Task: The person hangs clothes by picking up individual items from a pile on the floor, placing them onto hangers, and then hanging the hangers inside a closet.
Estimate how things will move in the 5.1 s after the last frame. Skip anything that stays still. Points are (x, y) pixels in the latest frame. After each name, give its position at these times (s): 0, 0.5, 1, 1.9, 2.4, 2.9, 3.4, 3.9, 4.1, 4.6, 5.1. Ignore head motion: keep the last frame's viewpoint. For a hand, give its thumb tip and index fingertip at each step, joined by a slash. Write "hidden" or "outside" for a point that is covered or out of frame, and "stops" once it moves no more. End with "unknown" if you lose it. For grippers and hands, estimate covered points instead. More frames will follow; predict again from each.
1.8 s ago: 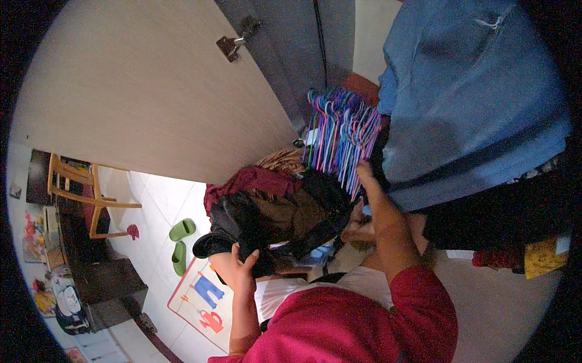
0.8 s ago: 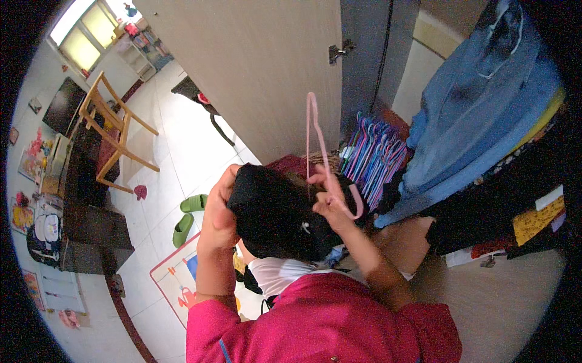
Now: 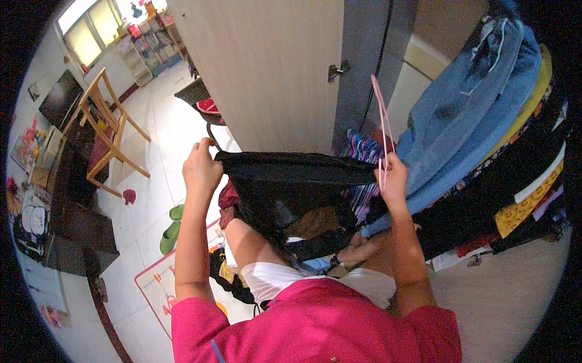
black velvet trousers: (291, 186) (297, 188) (302, 153) (309, 146) (285, 176) (283, 174) (299, 157) (329, 135) (332, 154) (328, 170) (389, 148)
pink hanger: (383, 127) (365, 173) (424, 118) (393, 87) (351, 153) (332, 170) (340, 158) (371, 144) (365, 137) (347, 141) (456, 27)
left hand: (214, 158)/(211, 146) (241, 152)/(249, 146) (206, 106)/(226, 90) (216, 75)/(226, 70) (248, 85)/(258, 80) (258, 90)/(261, 80) (285, 120)/(278, 100) (304, 187)/(295, 182) (309, 199)/(302, 192) (327, 203)/(323, 193) (320, 72)/(297, 16)
right hand: (378, 170)/(385, 170) (376, 188)/(383, 186) (417, 116)/(411, 101) (401, 99)/(396, 93) (375, 168)/(363, 164) (346, 183)/(335, 178) (356, 163)/(340, 162) (393, 136)/(377, 123) (383, 108)/(372, 100) (342, 135)/(335, 132) (447, 21)/(446, 39)

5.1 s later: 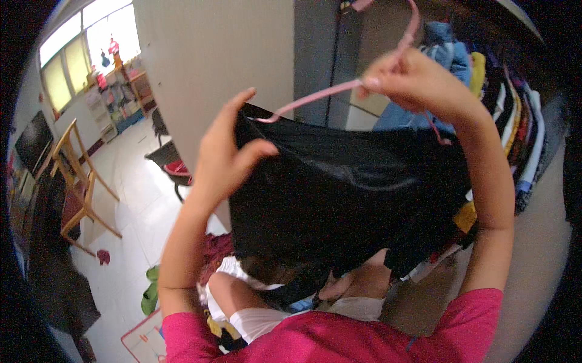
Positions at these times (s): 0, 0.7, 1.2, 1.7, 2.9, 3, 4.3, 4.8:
black velvet trousers: (336, 191) (280, 171) (303, 178) (379, 137) (379, 166) (379, 158) stops
pink hanger: (373, 86) (276, 24) (277, 41) outside hidden hidden hidden hidden
maroon trousers: (216, 250) (216, 250) (216, 250) (216, 250) (216, 250) (216, 250) (216, 250) (257, 203)
left hand: (271, 142)/(250, 97) (140, 67)/(147, 73) (179, 91)/(179, 84) (312, 198)/(304, 181) (315, 225)/(317, 220) (311, 226)/(313, 222) (277, 282)/(275, 279) (260, 237)/(259, 226)
right hand: (363, 86)/(367, 96) (366, 103)/(361, 90) (395, 93)/(379, 107) (457, 25)/(446, 28) (413, 72)/(421, 61) (404, 88)/(408, 75) (335, 240)/(336, 239) (326, 249)/(327, 254)

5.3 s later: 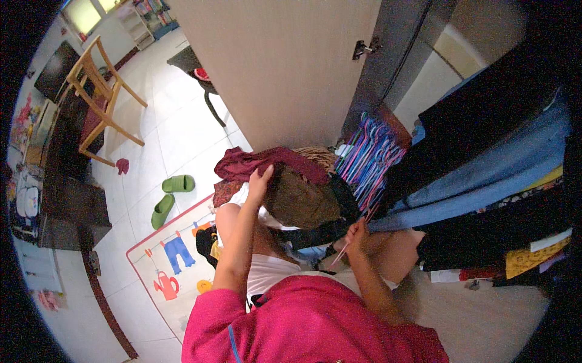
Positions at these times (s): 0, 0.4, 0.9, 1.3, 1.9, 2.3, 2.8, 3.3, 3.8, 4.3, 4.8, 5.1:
maroon trousers: (259, 163) (280, 206) (268, 179) (261, 183) (259, 189) (258, 193) (300, 199) (317, 211) (308, 221) (313, 211) (305, 194) (322, 204)
pink notched hanger: (356, 231) (354, 212) (367, 237) (372, 226) (381, 215) (381, 221) (377, 202) (368, 162) (305, 201) (352, 189) (365, 184) (368, 197)
left hand: (274, 170)/(270, 168) (333, 283)/(338, 272) (265, 197)/(243, 199) (257, 195)/(253, 205) (249, 205)/(236, 197) (221, 191)/(240, 173) (335, 250)/(337, 249) (301, 216)/(313, 209) (274, 174)/(282, 158) (284, 210)/(297, 214) (281, 182)/(285, 158) (316, 225)/(344, 211)
right hand: (363, 217)/(356, 226) (350, 216)/(345, 227) (366, 219)/(361, 230) (381, 211)/(373, 220) (390, 201)/(383, 208) (390, 208)/(381, 215) (344, 215)/(333, 218) (351, 228)/(338, 205) (316, 237)/(313, 237) (331, 227)/(330, 231) (360, 211)/(358, 209) (363, 205)/(359, 197)

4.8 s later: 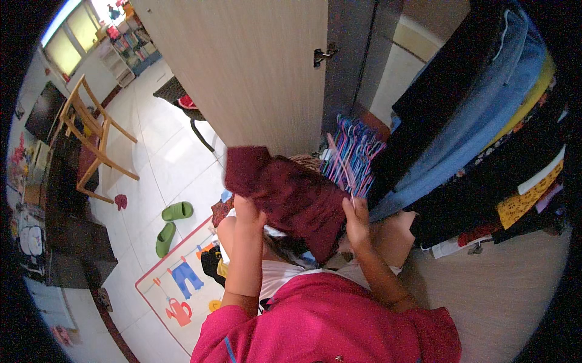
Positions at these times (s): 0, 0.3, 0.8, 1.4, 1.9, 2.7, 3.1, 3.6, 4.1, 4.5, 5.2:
maroon trousers: (296, 200) (313, 206) (321, 221) (318, 227) (313, 222) (309, 212) (306, 214) (316, 146) (336, 171) (361, 126) (357, 105)
pink notched hanger: (346, 177) (351, 189) (330, 172) (312, 211) (324, 185) (358, 189) (330, 218) (366, 180) (349, 145) outside outside
left hand: (268, 186)/(269, 165) (306, 219)/(327, 201) (303, 211)/(315, 216) (308, 199)/(314, 200) (299, 193)/(302, 190) (281, 176)/(271, 177) (292, 184)/(284, 179) (266, 194)/(259, 172) (302, 203)/(292, 187) (268, 46)/outside outside
right hand: (346, 202)/(345, 202) (347, 196)/(343, 190) (333, 222)/(329, 212) (327, 238)/(324, 228) (325, 215)/(327, 204) (363, 208)/(357, 201) (329, 215)/(323, 214) (393, 163)/(379, 158) (353, 112)/(352, 108) outside outside

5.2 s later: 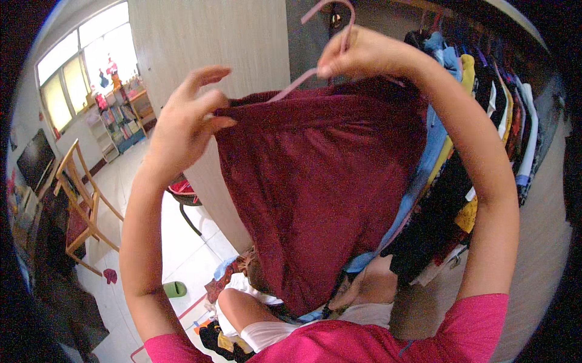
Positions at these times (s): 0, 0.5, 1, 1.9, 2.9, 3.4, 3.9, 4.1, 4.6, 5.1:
maroon trousers: (323, 181) (304, 194) (314, 186) (396, 146) (386, 140) (367, 162) stops
pink notched hanger: (327, 64) (303, 67) (259, 57) (423, 15) hidden hidden hidden hidden hidden hidden
light blue hanger: hidden hidden hidden hidden (341, 255) (345, 264) (341, 262) (336, 257) (304, 254) (315, 251)
brown ribbed velvet garment: (253, 270) (253, 270) (253, 270) (253, 270) (292, 255) (283, 264) (278, 269) (277, 267) (273, 266) (282, 285)
left hand: (227, 117)/(227, 101) (236, 115)/(223, 120) (198, 108)/(194, 115) (263, 152)/(257, 127) (288, 249)/(284, 240) (273, 288)/(271, 267) (274, 294)/(271, 271) (273, 288)/(270, 270) (244, 275)/(240, 272) (223, 281)/(230, 279)
right hand: (322, 76)/(324, 72) (301, 74)/(305, 73) (377, 93)/(369, 100) (411, 22)/(413, 22) (365, 196)/(370, 192) (345, 255)/(346, 248) (338, 255)/(340, 255) (328, 267)/(327, 265) (316, 271)/(313, 269) (321, 271)/(319, 273)

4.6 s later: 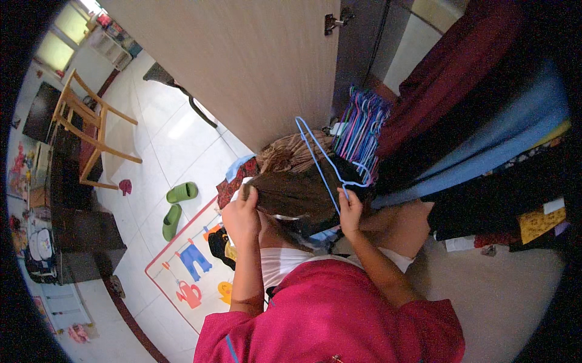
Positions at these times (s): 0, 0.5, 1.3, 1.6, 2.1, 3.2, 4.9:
light blue hanger: (332, 168) (346, 165) (344, 169) (350, 154) (351, 174) (339, 177) (375, 138)
brown ribbed velvet garment: (291, 181) (295, 221) (315, 203) (285, 202) (274, 199) (249, 209) (240, 146)
left hand: (251, 192)/(249, 187) (212, 225)/(224, 218) (288, 180)/(285, 182) (198, 177)/(208, 164) (199, 147)/(185, 148) (198, 201)/(205, 182) (178, 46)/(200, 36)
right hand: (342, 193)/(339, 190) (348, 194)/(345, 194) (348, 197)/(353, 206) (332, 198)/(341, 192) (354, 194)/(350, 201) (320, 198)/(328, 191) (323, 169)/(321, 150)

